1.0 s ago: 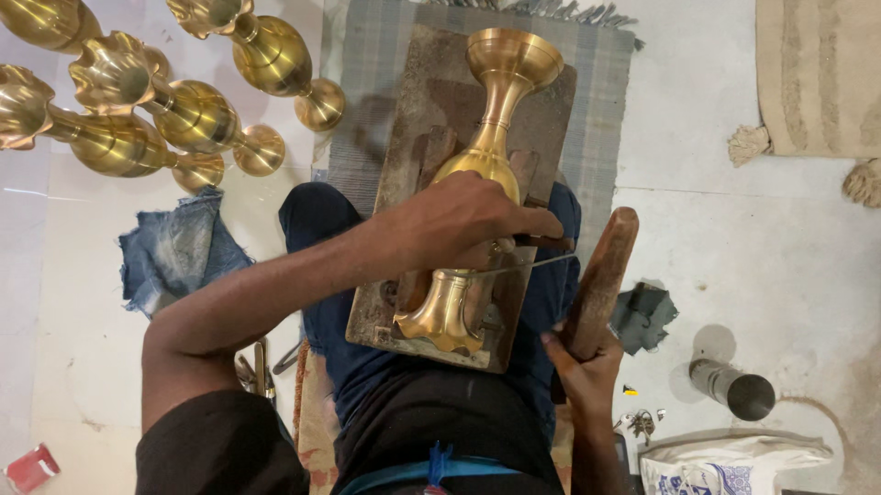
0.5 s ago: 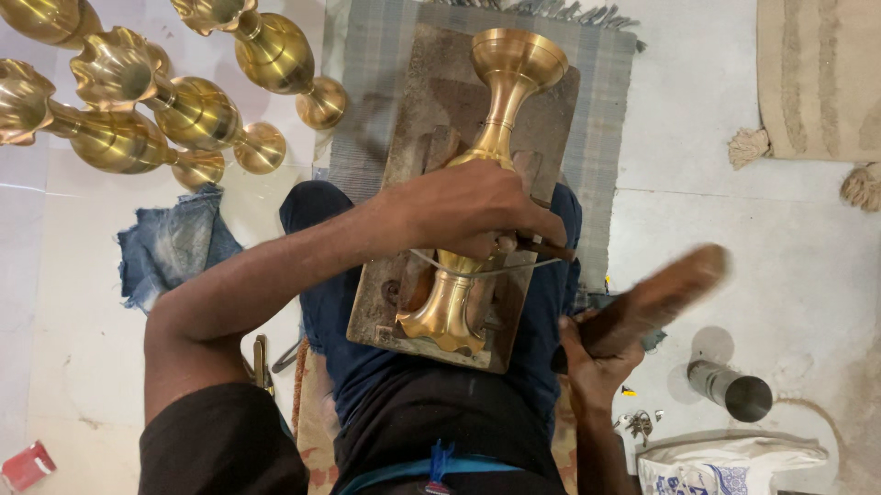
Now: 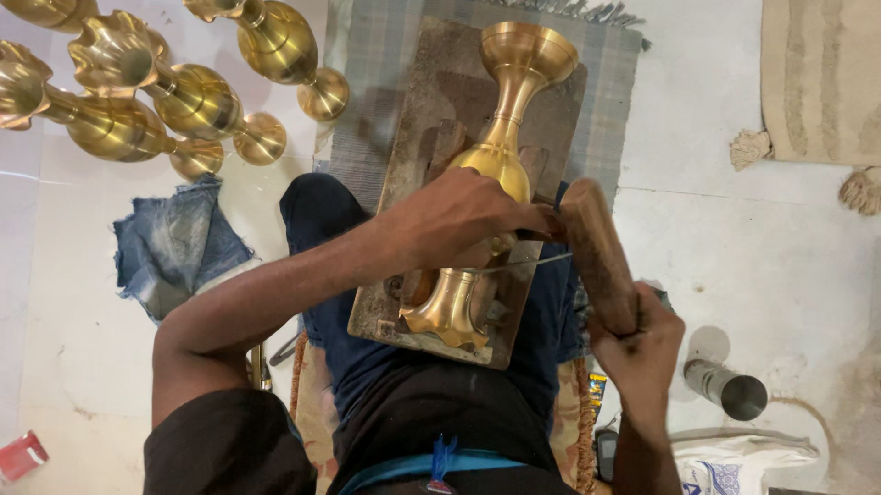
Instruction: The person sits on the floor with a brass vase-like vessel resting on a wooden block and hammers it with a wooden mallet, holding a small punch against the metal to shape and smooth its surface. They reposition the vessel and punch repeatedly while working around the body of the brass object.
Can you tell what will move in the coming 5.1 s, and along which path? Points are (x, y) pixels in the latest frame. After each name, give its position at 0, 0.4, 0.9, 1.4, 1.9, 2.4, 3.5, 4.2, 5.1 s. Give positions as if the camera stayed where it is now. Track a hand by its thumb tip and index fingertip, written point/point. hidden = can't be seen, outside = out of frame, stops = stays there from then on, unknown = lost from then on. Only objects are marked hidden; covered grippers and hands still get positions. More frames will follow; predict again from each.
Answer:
wooden mallet: (600, 258) (582, 220) (577, 190) (656, 240) (613, 288) (617, 280) (599, 208) (581, 183) (635, 272)
small metal punch: (540, 235) (514, 225) (509, 219) (544, 234) (545, 221) (551, 240) (528, 216) (504, 213) (532, 230)
left hand: (490, 242)/(562, 222) (498, 251)/(536, 204) (470, 254)/(497, 205) (493, 232)/(541, 216) (496, 226)/(558, 205) (513, 224)/(568, 222) (486, 241)/(521, 200) (469, 245)/(493, 198) (492, 233)/(552, 212)
right hand: (595, 306)/(606, 304) (625, 288)/(640, 271) (633, 264)/(649, 240) (608, 280)/(622, 280) (564, 332)/(577, 328) (591, 319)/(603, 316) (611, 277)/(628, 258) (622, 265)/(635, 235) (570, 321)/(585, 318)

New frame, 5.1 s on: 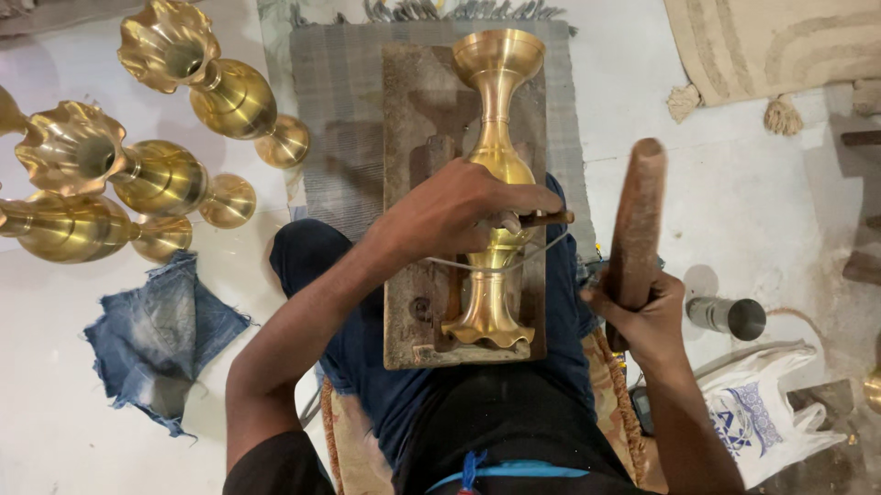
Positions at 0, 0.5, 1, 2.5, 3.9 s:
wooden mallet: (636, 234) (667, 182) (555, 188) (680, 192) (508, 181)
small metal punch: (546, 219) (536, 214) (498, 212) (534, 217) (451, 234)
left hand: (507, 232)/(564, 197) (495, 239)/(544, 192) (497, 247)/(500, 195) (492, 227)/(545, 198) (458, 224)/(459, 201)
right hand: (590, 294)/(603, 288) (629, 251)/(638, 240) (632, 241)/(638, 208) (637, 262)/(645, 250) (625, 206)/(626, 171)

